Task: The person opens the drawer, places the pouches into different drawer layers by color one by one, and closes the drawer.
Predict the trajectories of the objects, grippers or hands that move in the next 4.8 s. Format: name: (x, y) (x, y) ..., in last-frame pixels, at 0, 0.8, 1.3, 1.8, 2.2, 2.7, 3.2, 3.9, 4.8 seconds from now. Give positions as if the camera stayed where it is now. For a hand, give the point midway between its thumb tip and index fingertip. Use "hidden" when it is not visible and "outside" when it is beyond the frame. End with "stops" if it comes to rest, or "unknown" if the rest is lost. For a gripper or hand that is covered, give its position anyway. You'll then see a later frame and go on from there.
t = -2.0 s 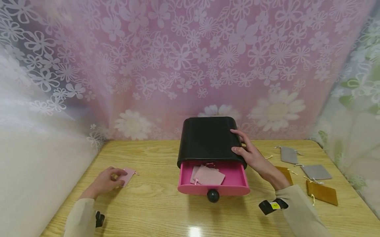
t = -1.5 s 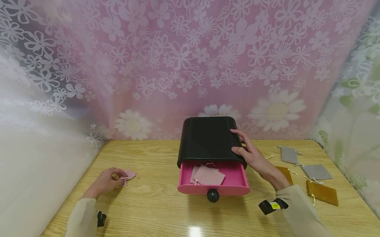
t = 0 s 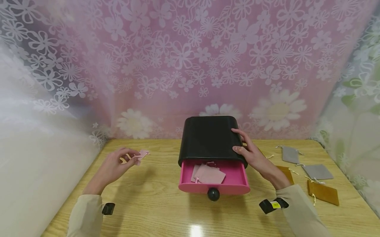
pink drawstring pouch: (142, 156) (153, 153) (162, 153) (171, 154) (180, 158) (193, 166) (205, 172) (212, 174) (207, 169)
left hand: (144, 158) (155, 156) (162, 158) (170, 160) (178, 163) (191, 169) (203, 172) (208, 173) (208, 192)

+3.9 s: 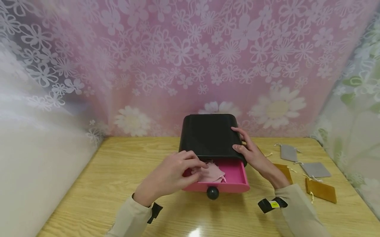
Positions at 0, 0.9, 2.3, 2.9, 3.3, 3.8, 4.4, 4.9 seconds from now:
pink drawer with black knob: (213, 179) (213, 179) (213, 177) (213, 173) (213, 170) (212, 166) stops
left hand: (207, 171) (207, 192) (218, 195) (219, 186) (217, 178) (217, 172) (213, 169) (190, 150)
right hand: (236, 135) (237, 136) (237, 136) (237, 136) (237, 136) (238, 136) (240, 138) (247, 148)

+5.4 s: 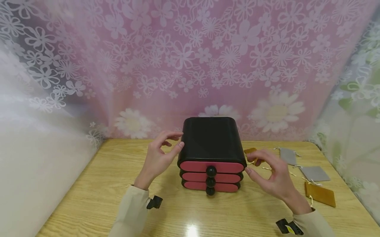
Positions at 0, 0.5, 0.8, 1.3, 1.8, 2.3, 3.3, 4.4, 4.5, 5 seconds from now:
pink drawer with black knob: (211, 178) (211, 178) (211, 178) (211, 178) (211, 178) (211, 177) (212, 181) (212, 184) stops
left hand: (187, 140) (190, 136) (191, 135) (193, 134) (193, 134) (193, 134) (196, 134) stops
right hand: (250, 162) (249, 172) (245, 179) (229, 186) (219, 188) (214, 186) (215, 192) (216, 200) (216, 201) (216, 205)

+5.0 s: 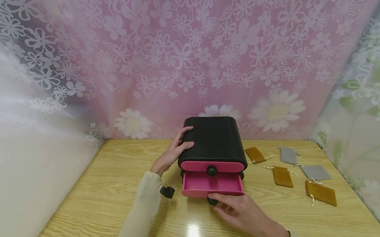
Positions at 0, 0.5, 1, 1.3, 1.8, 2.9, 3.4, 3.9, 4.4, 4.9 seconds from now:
right hand: (216, 204) (220, 206) (237, 193) (238, 196) (248, 193) (282, 175) stops

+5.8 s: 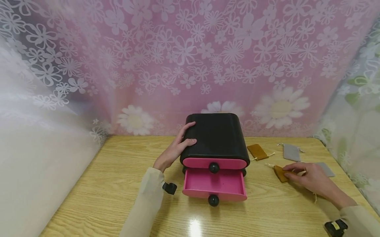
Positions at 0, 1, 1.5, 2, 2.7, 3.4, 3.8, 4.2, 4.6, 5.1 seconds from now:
brown velvet pouch: (281, 174) (276, 176) (271, 180) (263, 182) (249, 184) (236, 182) (230, 181) (225, 181) (221, 181) (220, 182)
right hand: (287, 173) (284, 176) (281, 180) (273, 181) (259, 185) (247, 184) (239, 185) (234, 187) (229, 186) (234, 186)

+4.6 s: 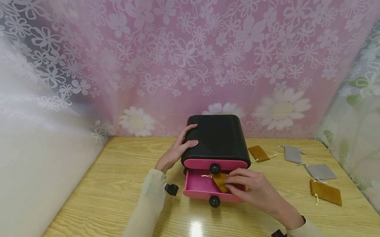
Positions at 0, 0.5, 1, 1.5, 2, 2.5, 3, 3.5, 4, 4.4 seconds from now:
right hand: (230, 187) (235, 187) (266, 179) (294, 174) (315, 175) (326, 176) (326, 181) (324, 188) (323, 191) (322, 194)

